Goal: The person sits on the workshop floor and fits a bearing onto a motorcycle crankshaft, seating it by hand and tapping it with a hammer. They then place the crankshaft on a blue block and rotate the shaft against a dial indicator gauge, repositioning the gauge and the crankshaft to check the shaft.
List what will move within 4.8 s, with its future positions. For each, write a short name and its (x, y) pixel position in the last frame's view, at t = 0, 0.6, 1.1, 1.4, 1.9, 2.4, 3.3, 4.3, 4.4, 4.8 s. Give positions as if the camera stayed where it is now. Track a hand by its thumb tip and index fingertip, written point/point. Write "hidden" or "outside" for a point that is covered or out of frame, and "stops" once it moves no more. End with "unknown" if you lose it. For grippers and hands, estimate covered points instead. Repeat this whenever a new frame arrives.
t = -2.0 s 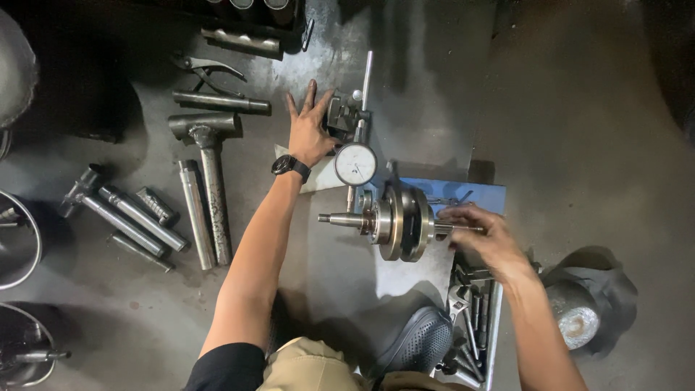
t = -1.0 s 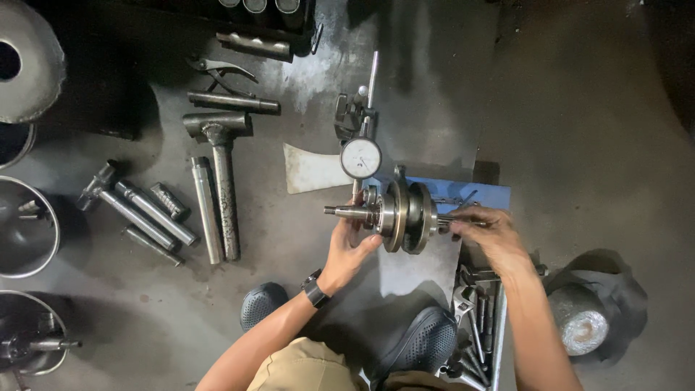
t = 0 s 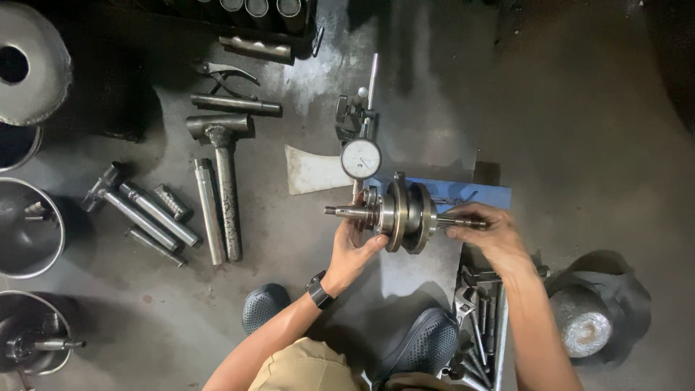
steel crankshaft with grey connecting rod: (406, 217) (405, 218) (405, 218) (405, 219) (403, 214) (416, 229) outside (40, 295) (40, 277) outside
large metal hammer: (225, 163) (225, 163) (225, 163) (225, 163) (225, 163) (225, 163) (225, 163) (235, 145) (239, 149) (220, 160)
left hand: (385, 239)/(363, 195) (385, 240)/(364, 195) (384, 241)/(363, 198) (384, 242)/(365, 198) (371, 232)/(352, 192) (370, 235)/(369, 224) outside (2, 317)/(31, 300) (2, 296)/(31, 281) outside
right hand: (447, 236)/(449, 217) (455, 222)/(462, 220) (451, 225)/(448, 210) (452, 222)/(449, 227) (464, 199)/(460, 172) (436, 205)/(426, 171) unknown

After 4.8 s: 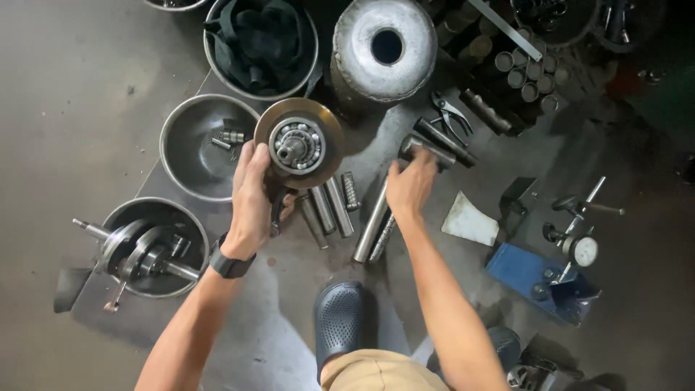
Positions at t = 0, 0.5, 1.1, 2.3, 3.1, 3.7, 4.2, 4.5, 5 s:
steel crankshaft with grey connecting rod: (299, 143) (310, 114) (314, 125) (335, 229) outside (600, 338) (567, 317) (564, 315) (543, 303)
large metal hammer: (410, 180) (416, 196) (370, 97) (425, 194) (447, 232) stops
left hand: (260, 148)/(273, 151) (271, 115)/(283, 119) (280, 121)/(290, 129) (307, 226)/(322, 224) outside (552, 326)/(551, 310) (529, 308)/(522, 301) (528, 305)/(521, 297) (536, 316)/(519, 284)
right hand: (396, 163)/(416, 151) (413, 182)/(433, 171) (362, 116)/(365, 108) (437, 193)/(448, 174) outside (663, 367)/(647, 322) (613, 328)/(605, 304) (609, 325)/(601, 302) (583, 317)/(569, 320)

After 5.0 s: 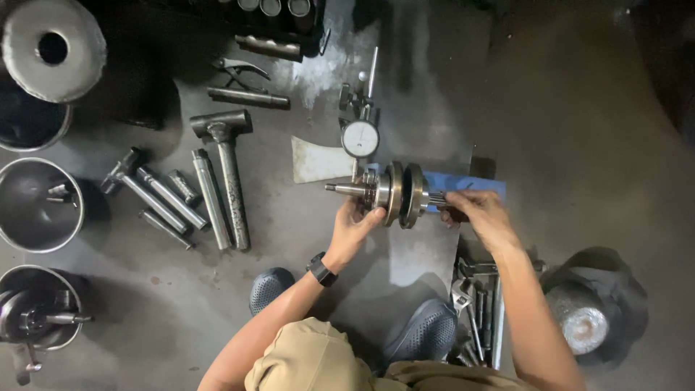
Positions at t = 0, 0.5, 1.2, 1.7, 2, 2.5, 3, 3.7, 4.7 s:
steel crankshaft with grey connecting rod: (401, 195) (400, 194) (401, 194) (401, 195) (400, 196) (400, 194) (396, 191) (395, 192) (448, 260)
left hand: (380, 210)/(372, 185) (380, 212)/(372, 184) (380, 213)/(372, 186) (380, 213)/(372, 186) (379, 212)/(371, 185) (378, 212)/(368, 186) (371, 213)/(361, 183) (359, 211)/(357, 200) (413, 196)/(449, 206)
right hand: (450, 194)/(443, 203) (442, 207)/(441, 196) (446, 197)/(440, 201) (442, 205)/(440, 202) (449, 195)/(443, 200) (440, 211)/(439, 190) (438, 210)/(442, 190) (407, 122)/(403, 125) (553, 259)/(538, 225)

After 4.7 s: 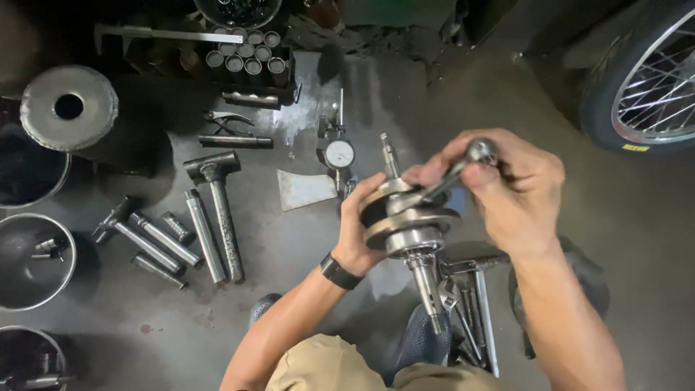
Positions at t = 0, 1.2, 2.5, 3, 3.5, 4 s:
steel crankshaft with grey connecting rod: (408, 215) (374, 189) (379, 197) stops
left hand: (379, 179)/(410, 186) (335, 196)/(340, 203) (359, 209)/(348, 190) stops
right hand: (462, 172)/(451, 155) (406, 195)/(406, 181) (428, 192)/(421, 200) (426, 194)/(420, 197) (417, 204)/(418, 192) (426, 201)/(424, 193)

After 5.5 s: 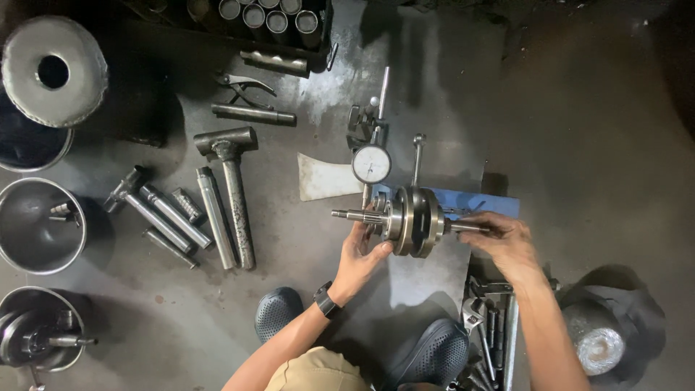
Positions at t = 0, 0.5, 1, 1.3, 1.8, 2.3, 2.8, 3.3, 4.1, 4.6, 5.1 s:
steel crankshaft with grey connecting rod: (414, 222) (405, 224) (389, 225) (411, 304) outside outside outside outside outside outside outside
small steel piston pin: (58, 218) hidden hidden hidden hidden hidden hidden outside outside outside outside
left hand: (391, 248)/(374, 205) (366, 225)/(365, 220) (354, 225)/(356, 222) (351, 273)/(351, 259) outside/(195, 333) outside/(18, 389) outside outside outside outside outside
right hand: (462, 239)/(463, 226) (422, 163)/(405, 170) (418, 208)/(423, 191) (455, 301)/(447, 280) outside/(430, 297) outside/(154, 381) (23, 238)/(36, 229) outside outside outside outside

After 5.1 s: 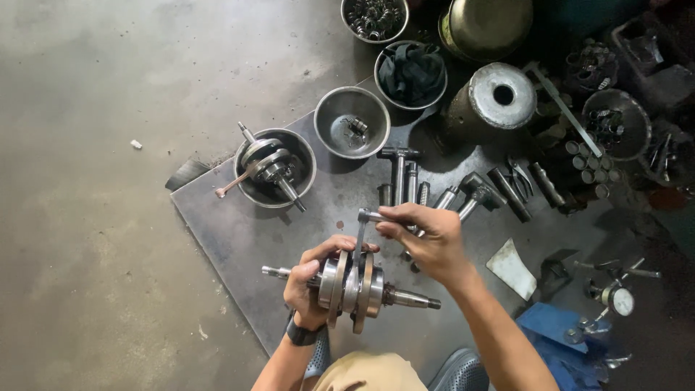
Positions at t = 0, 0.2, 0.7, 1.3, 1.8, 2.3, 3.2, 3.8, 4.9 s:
steel crankshaft with grey connecting rod: (352, 286) (362, 291) (356, 271) (357, 127) (344, 108) (353, 111) (349, 123) stops
steel crankshaft with copper-coloured connecting rod: (269, 164) (269, 164) (269, 164) (269, 164) (269, 164) (269, 164) (269, 149) (336, 198) (672, 383)
small steel piston pin: (377, 216) (377, 217) (378, 202) hidden hidden hidden hidden hidden hidden
left hand: (309, 268)/(353, 251) (317, 275)/(359, 255) (321, 238)/(366, 231) (313, 242)/(316, 233) (274, 279)/(278, 272) (280, 247)/(286, 242) (240, 268)/(245, 262) (302, 216)/(316, 175) (655, 334)/(665, 336)
right hand: (382, 229)/(379, 213) (383, 226)/(378, 208) (373, 197)/(366, 206) (362, 110)/(373, 108) (347, 96)/(357, 93) (332, 140)/(332, 134) (246, 156)/(250, 152) (350, 185)/(350, 177) outside

